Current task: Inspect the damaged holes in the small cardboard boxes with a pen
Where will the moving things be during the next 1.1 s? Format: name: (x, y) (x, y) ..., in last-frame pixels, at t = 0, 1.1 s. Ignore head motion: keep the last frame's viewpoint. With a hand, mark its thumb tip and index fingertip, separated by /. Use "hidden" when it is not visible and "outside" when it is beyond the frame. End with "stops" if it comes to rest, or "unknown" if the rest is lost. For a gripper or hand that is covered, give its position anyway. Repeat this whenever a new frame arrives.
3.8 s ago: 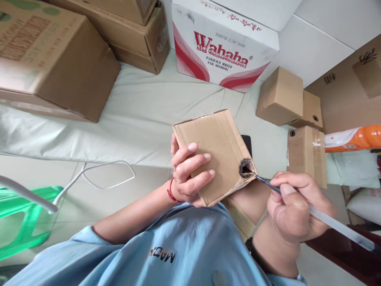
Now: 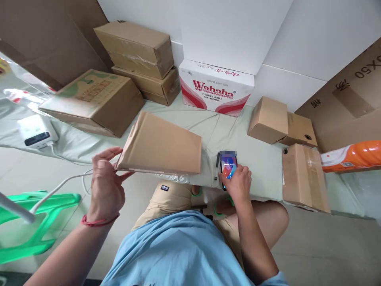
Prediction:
small cardboard box with a corner hole: (162, 146) (195, 170)
black smartphone: (228, 168) (229, 154)
right hand: (223, 173)/(235, 169) (263, 217)/(256, 184)

